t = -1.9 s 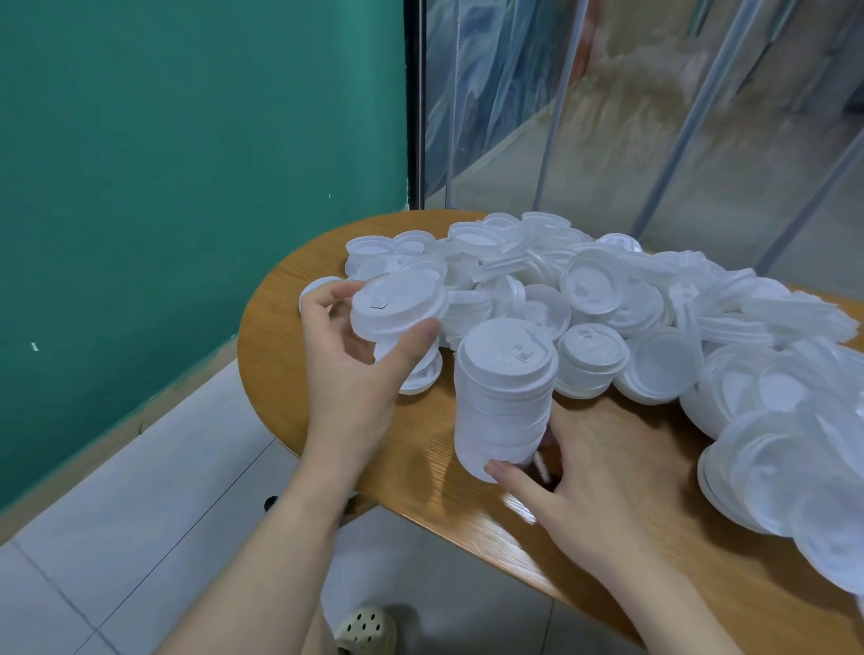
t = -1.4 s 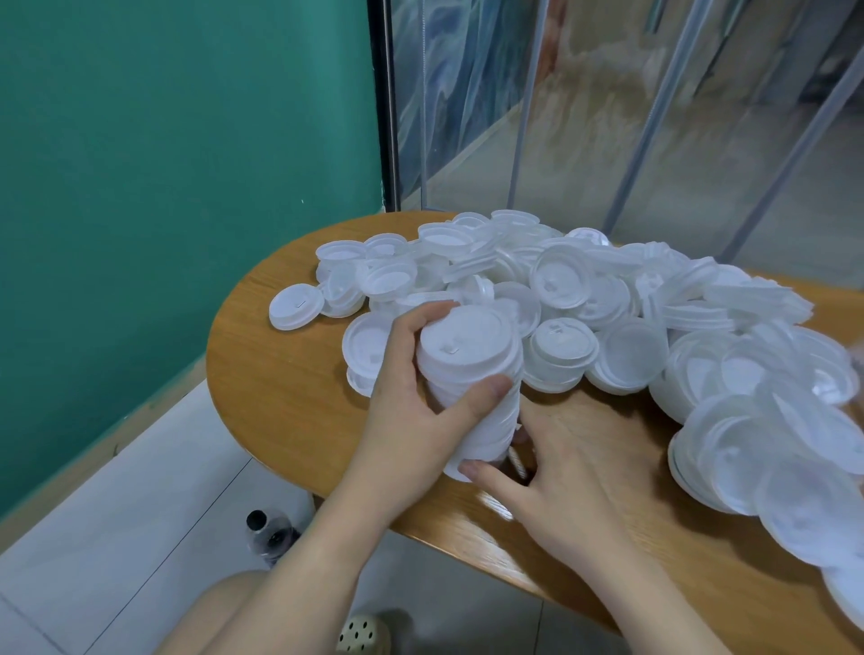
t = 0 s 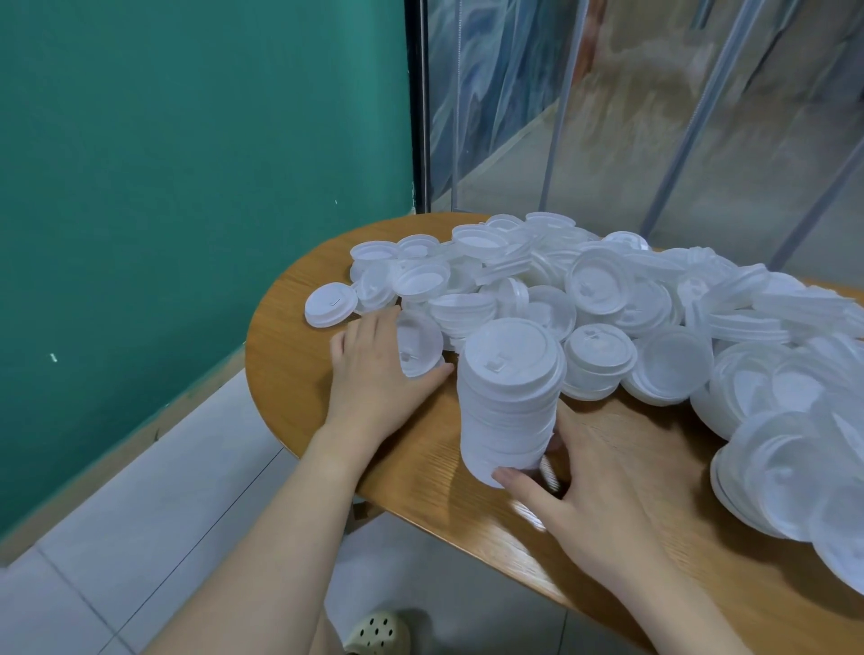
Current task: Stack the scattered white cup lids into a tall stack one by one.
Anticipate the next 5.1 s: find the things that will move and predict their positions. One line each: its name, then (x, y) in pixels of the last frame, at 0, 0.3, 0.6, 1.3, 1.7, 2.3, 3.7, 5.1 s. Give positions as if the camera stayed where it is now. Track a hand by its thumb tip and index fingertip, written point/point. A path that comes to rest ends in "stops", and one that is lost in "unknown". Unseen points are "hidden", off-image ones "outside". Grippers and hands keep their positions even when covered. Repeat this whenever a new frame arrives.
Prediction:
white cup lid: (413, 343) (413, 348) (411, 357) (397, 356) (401, 353) (510, 346) (513, 347) hidden
white cup lid: hidden hidden (432, 383) (432, 383) (432, 383) (432, 383) (411, 350) (510, 336)
left hand: (451, 357)/(410, 325) (444, 353)/(404, 330) (447, 360)/(398, 354) (428, 384)/(388, 332) (438, 366)/(399, 338) (530, 389)/(507, 308) (447, 365)/(413, 324) (529, 391)/(487, 318)

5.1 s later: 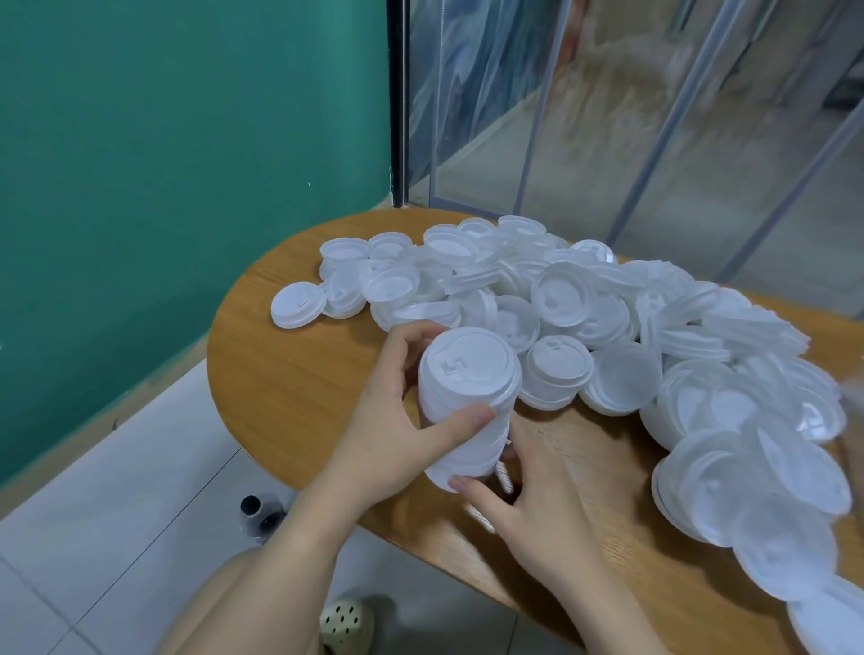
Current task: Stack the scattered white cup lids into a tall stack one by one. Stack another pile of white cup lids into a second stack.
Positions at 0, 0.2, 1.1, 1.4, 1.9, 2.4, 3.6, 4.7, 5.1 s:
tall stack of white lids: (466, 412) (467, 412) (376, 385) (351, 370) (341, 368) (328, 356) stops
white cup lid: (468, 365) (469, 362) (370, 335) (338, 323) (327, 307) (313, 305) stops
white cup lid: hidden hidden hidden hidden hidden hidden (663, 546) (533, 489) (533, 489)
white cup lid: hidden hidden hidden hidden hidden hidden (755, 523) (716, 486) (732, 478)
left hand: (486, 413)/(450, 339) (491, 437)/(443, 323) (348, 456)/(345, 380) (327, 432)/(320, 364) (318, 446)/(313, 392) (479, 552)/(483, 514) (681, 597)/(655, 515) (549, 544)/(530, 440) (550, 532)/(532, 453)
right hand: (455, 481)/(472, 429) (453, 480)/(473, 425) (330, 463)/(386, 397) (318, 440)/(368, 388) (321, 448)/(388, 380) (590, 584)/(630, 549) (639, 593)/(627, 564) (662, 509)/(736, 450) (657, 487)/(753, 413)

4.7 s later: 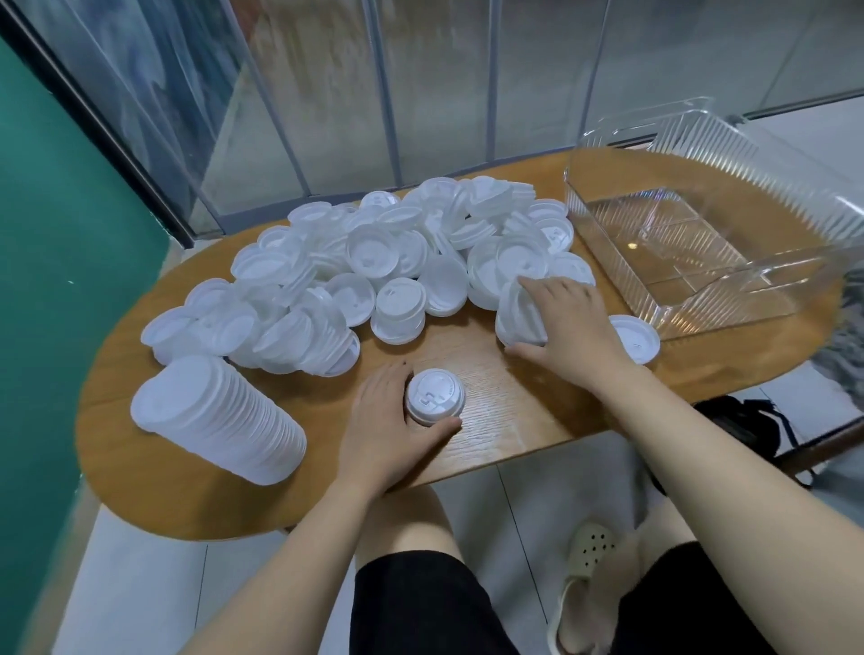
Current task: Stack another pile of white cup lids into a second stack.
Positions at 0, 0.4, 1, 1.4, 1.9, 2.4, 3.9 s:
white cup lid: (521, 313) (511, 307) (455, 370) (439, 384) (440, 388) (440, 388) hidden
white cup lid: hidden hidden (566, 330) (566, 330) (566, 330) (564, 322) (436, 379)
left hand: (459, 417)/(412, 365) (455, 410)/(420, 372) (454, 412)/(422, 369) (451, 414)/(418, 374) (454, 418)/(420, 372) (455, 419)/(420, 370) (439, 419)/(418, 371)
right hand: (508, 348)/(523, 284) (486, 339)/(506, 261) (436, 398)/(456, 349) (423, 407)/(436, 360) (485, 366)/(499, 321) (543, 349)/(561, 290) (428, 407)/(439, 360)

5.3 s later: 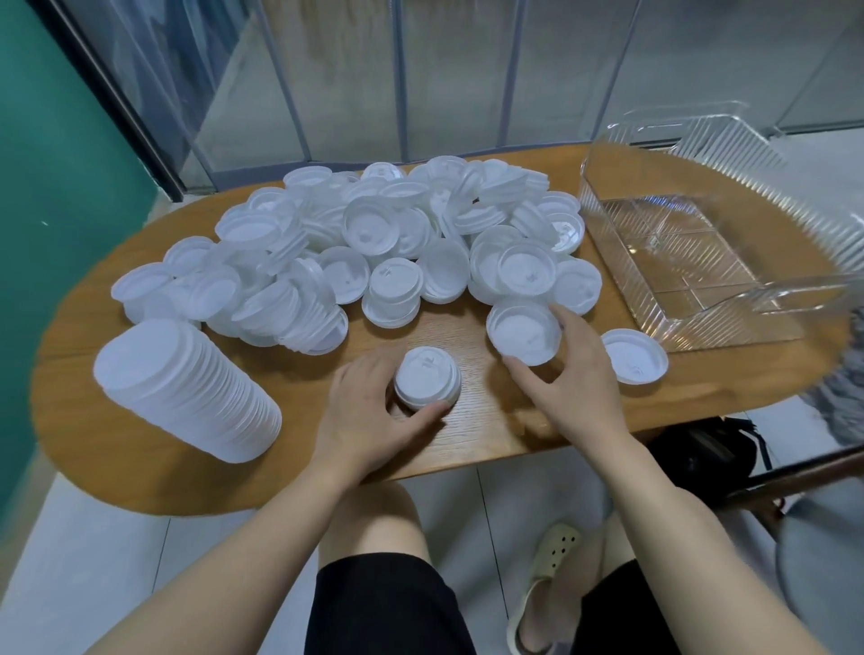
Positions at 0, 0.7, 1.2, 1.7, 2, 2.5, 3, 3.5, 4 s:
white cup lid: (524, 331) (507, 370) (496, 375) (486, 394) (489, 391) (493, 383) (431, 371) stops
right hand: (506, 359)/(547, 307) (501, 401)/(515, 336) (517, 409)/(486, 361) (483, 422)/(486, 398) (474, 416)/(494, 371) (474, 405)/(499, 360) (419, 397)/(437, 338) (420, 393)/(429, 340) (421, 389)/(429, 345)

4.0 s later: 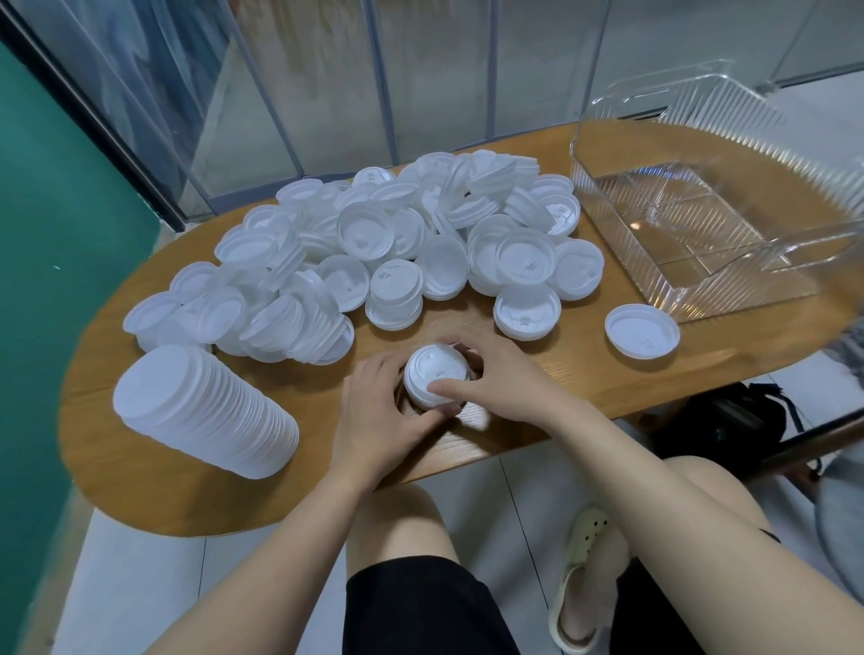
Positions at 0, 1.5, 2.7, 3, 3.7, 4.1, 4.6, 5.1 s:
white cup lid: hidden (518, 347) (511, 324) (526, 310) (517, 299) (463, 338) (440, 364) (438, 367)
right hand: (432, 386)/(435, 342) (505, 364)/(531, 363) (515, 318)/(521, 320) (527, 306)/(534, 269) (504, 329)/(532, 271) (463, 368)/(473, 285) (442, 392)/(441, 335) (443, 394)/(437, 330)

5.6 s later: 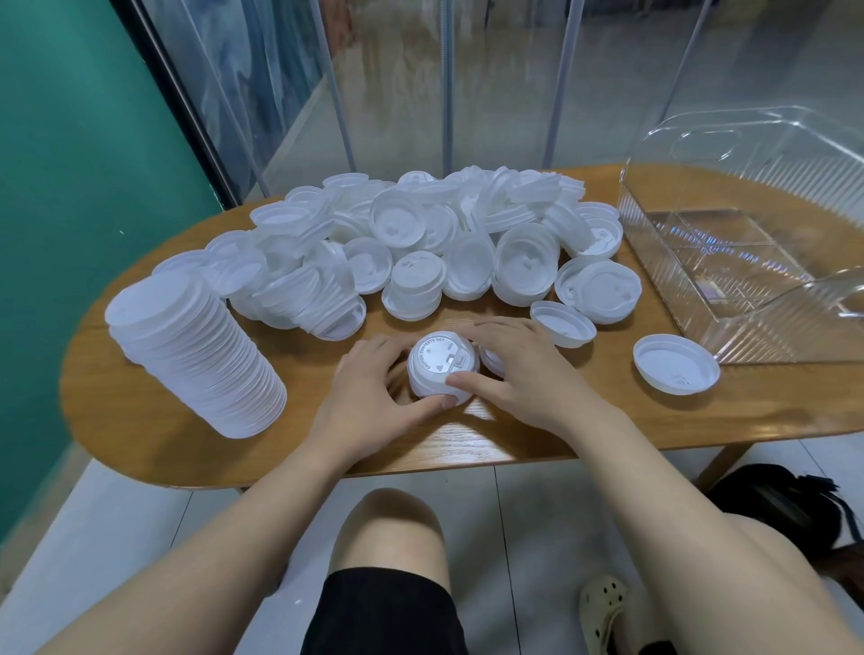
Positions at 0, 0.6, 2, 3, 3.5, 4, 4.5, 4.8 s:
white cup lid: (493, 358) (511, 352) (532, 340) (456, 342) (444, 357) stops
white cup lid: hidden hidden (506, 362) (506, 362) (511, 358) (515, 354) (520, 351) (530, 340)
right hand: (449, 373)/(456, 326) (489, 378)/(490, 320) (539, 338)/(548, 297) (447, 378)/(448, 313) (437, 387)/(440, 331) (439, 379)/(443, 326) (514, 385)/(504, 342) (528, 345)/(520, 311)

